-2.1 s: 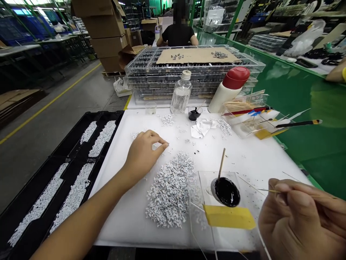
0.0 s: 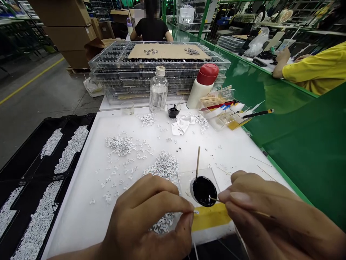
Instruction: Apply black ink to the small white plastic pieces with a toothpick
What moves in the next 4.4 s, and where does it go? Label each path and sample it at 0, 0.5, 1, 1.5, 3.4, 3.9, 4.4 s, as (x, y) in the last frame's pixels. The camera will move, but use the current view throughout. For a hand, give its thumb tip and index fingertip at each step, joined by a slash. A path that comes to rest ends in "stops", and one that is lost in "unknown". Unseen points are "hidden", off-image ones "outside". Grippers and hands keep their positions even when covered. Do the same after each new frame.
ink-tipped wooden toothpick: (238, 207) (242, 207) (236, 203) (234, 202) hidden (229, 222) (235, 208)
right hand: (218, 208)/(220, 198) (224, 203)/(222, 201) (219, 200)/(222, 197) (215, 199)/(217, 195) unknown

